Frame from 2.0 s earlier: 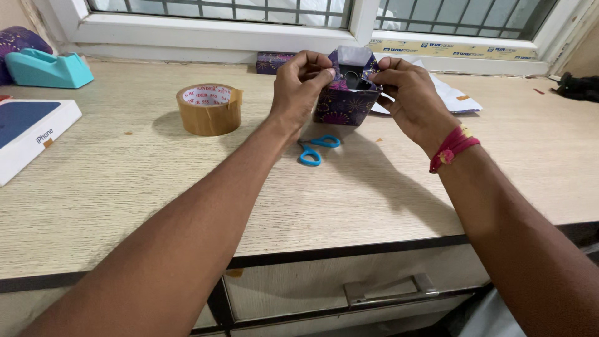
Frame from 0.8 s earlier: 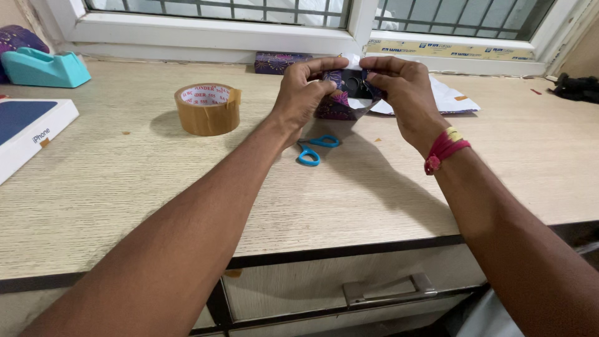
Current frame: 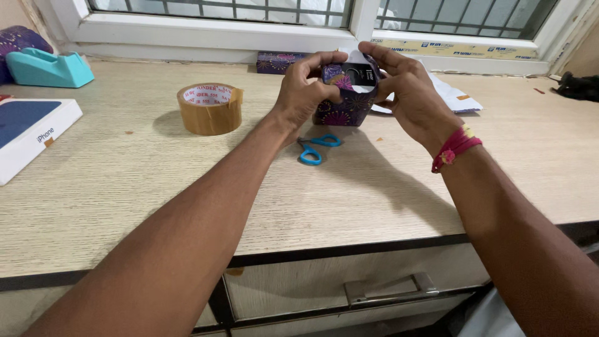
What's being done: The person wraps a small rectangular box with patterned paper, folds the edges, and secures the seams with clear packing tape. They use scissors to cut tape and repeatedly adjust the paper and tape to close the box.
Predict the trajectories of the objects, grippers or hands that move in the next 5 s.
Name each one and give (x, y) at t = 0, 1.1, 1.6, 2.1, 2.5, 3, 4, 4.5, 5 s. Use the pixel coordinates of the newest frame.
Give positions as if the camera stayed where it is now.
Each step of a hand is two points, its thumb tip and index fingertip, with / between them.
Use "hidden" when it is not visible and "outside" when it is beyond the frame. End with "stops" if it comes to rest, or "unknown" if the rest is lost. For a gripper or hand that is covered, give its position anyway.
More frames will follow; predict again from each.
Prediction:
left hand: (336, 102)/(343, 61) (330, 74)/(338, 70) (324, 74)/(334, 70) (328, 75)/(333, 69) (336, 69)/(332, 76) (339, 83)/(332, 66) (340, 91)/(334, 74) (353, 99)/(332, 58) (334, 77)/(338, 69)
right hand: (376, 93)/(361, 49) (370, 83)/(373, 78) (378, 88)/(373, 64) (368, 86)/(361, 78) (377, 69)/(378, 67) (358, 94)/(363, 66) (355, 91)/(366, 74) (357, 66)/(364, 58) (378, 66)/(363, 66)

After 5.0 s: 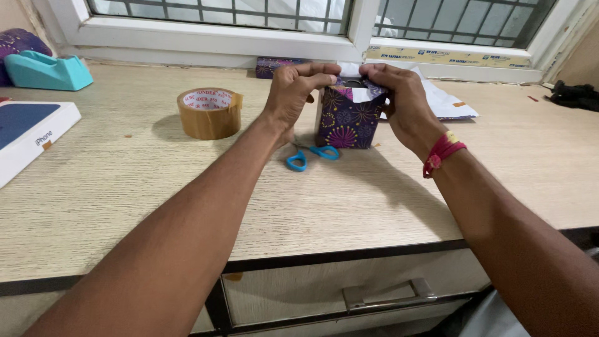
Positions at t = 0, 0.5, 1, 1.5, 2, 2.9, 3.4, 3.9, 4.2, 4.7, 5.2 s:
blue-handled scissors: (307, 153) (307, 153) (307, 153) (307, 153) (307, 153) (307, 153) (289, 166) (300, 161) (291, 148) (293, 127) (298, 113)
brown packing tape roll: (209, 113) (209, 113) (209, 113) (235, 113) (255, 113) (246, 110) stops
left hand: (333, 83)/(336, 76) (325, 73)/(337, 63) (262, 83)/(259, 67) (244, 108)/(246, 109) (258, 121)/(259, 102) (242, 97)/(239, 79) (238, 84)/(231, 75) (236, 92)/(232, 76) (240, 89)/(240, 82) (249, 93)/(251, 84) (247, 94)/(252, 74)
right hand: (376, 73)/(362, 73) (376, 72)/(379, 45) (403, 54)/(400, 56) (300, 125)/(297, 115) (283, 147)/(273, 108) (286, 132)/(277, 111) (309, 170)/(292, 152) (315, 160)/(302, 141) (303, 151)/(295, 136) (306, 141)/(300, 124) (309, 129)/(302, 114)

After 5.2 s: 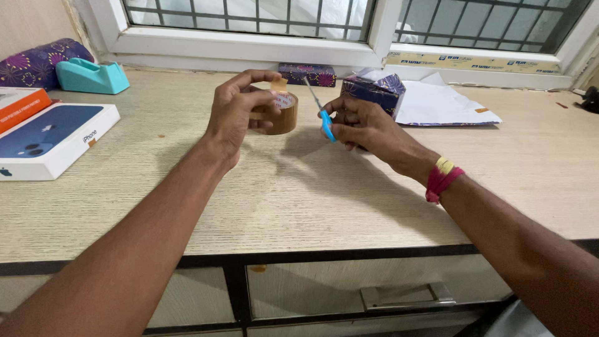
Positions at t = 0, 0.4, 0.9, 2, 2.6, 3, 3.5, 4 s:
blue-handled scissors: (323, 115) (319, 128) (323, 127) (319, 132) (319, 131) (320, 129) (318, 144) (312, 153)
small piece of brown tape: hidden hidden hidden hidden (292, 112) (293, 104) (271, 79) hidden
left hand: (273, 98)/(278, 79) (284, 102)/(282, 90) (283, 104)/(279, 97) (291, 119)/(293, 102) (291, 121)/(293, 104) (287, 113)/(294, 98) (269, 98)/(268, 78) (275, 120)/(269, 106)
right hand: (330, 131)/(323, 117) (331, 140)/(320, 129) (333, 140)/(321, 128) (330, 142)/(317, 131) (335, 142)/(322, 133) (330, 145)/(321, 134) (326, 157)/(325, 128) (323, 166)/(317, 135)

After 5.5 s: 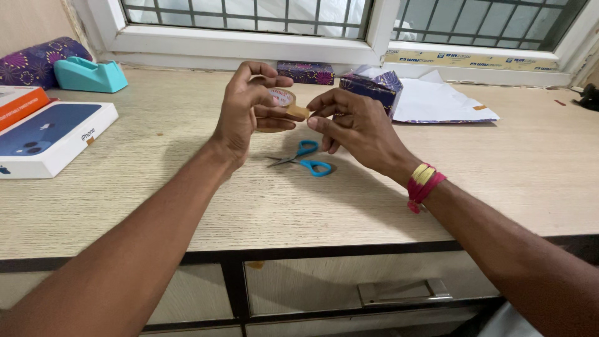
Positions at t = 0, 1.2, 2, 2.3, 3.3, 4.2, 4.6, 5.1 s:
box wrapped in purple patterned paper: (373, 95) (373, 95) (340, 114) stops
small piece of brown tape: (298, 111) (404, 67) (381, 56) (376, 57) (337, 68) (341, 66) (341, 63) (341, 74)
left hand: (274, 100)/(275, 74) (330, 120)/(325, 67) (331, 90)/(326, 91) (331, 94)/(324, 90) (338, 96)/(331, 82) (340, 97)/(330, 82) (338, 97)/(327, 76) (338, 95)/(327, 85)
right hand: (312, 122)/(313, 111) (397, 85)/(410, 76) (377, 95)/(386, 62) (364, 106)/(381, 65) (346, 68)/(346, 81) (349, 65)/(355, 68) (352, 67)/(357, 67) (352, 71)/(355, 77)

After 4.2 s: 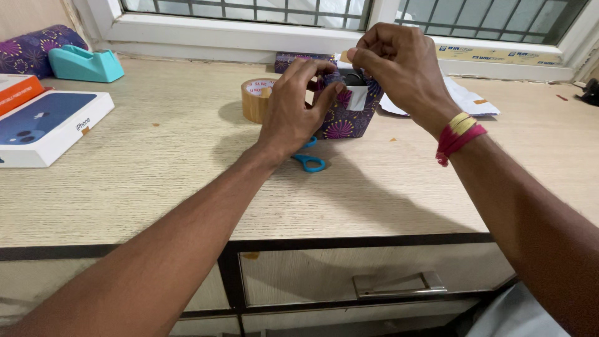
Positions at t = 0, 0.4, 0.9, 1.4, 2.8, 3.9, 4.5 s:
small piece of brown tape: (346, 56) (346, 54) (346, 65) hidden (342, 80) hidden (346, 79)
right hand: (354, 56)/(361, 59) (358, 58)/(362, 58) (357, 61)/(360, 68) (349, 73)/(354, 81) (353, 70)/(351, 74) (351, 68)/(342, 71) (361, 70)/(350, 70)

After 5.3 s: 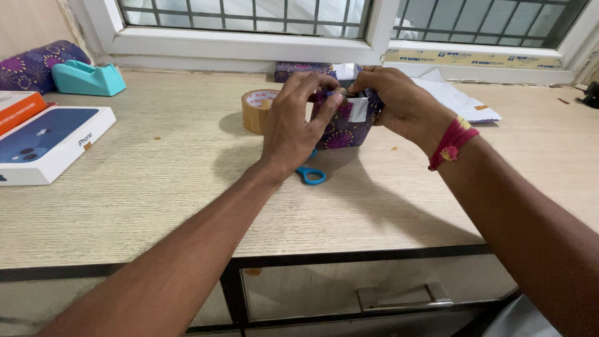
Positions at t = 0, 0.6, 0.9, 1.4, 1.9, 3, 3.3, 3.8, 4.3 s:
blue-handled scissors: (306, 170) (306, 170) (306, 170) (306, 170) (306, 170) (311, 161) (315, 149) (312, 164) (311, 165)
brown packing tape roll: (259, 111) (259, 111) (259, 111) (282, 109) (282, 108) (281, 114) stops
small piece of brown tape: hidden hidden hidden hidden hidden (274, 83) (271, 78) (285, 75) (320, 89)
left hand: (343, 98)/(338, 91) (262, 96)/(252, 77) (267, 109)/(262, 102) (269, 108)/(266, 108) (264, 90)/(262, 94) (274, 88)/(273, 76) (270, 84)/(268, 70) (284, 102)/(279, 66) (296, 102)/(292, 65)
right hand: (354, 82)/(346, 78) (360, 74)/(374, 71) (373, 57)/(377, 49) (299, 137)/(286, 103) (309, 145)/(283, 95) (321, 173)/(312, 153) (326, 157)/(312, 139) (333, 162)/(317, 154) (328, 84)/(330, 76)

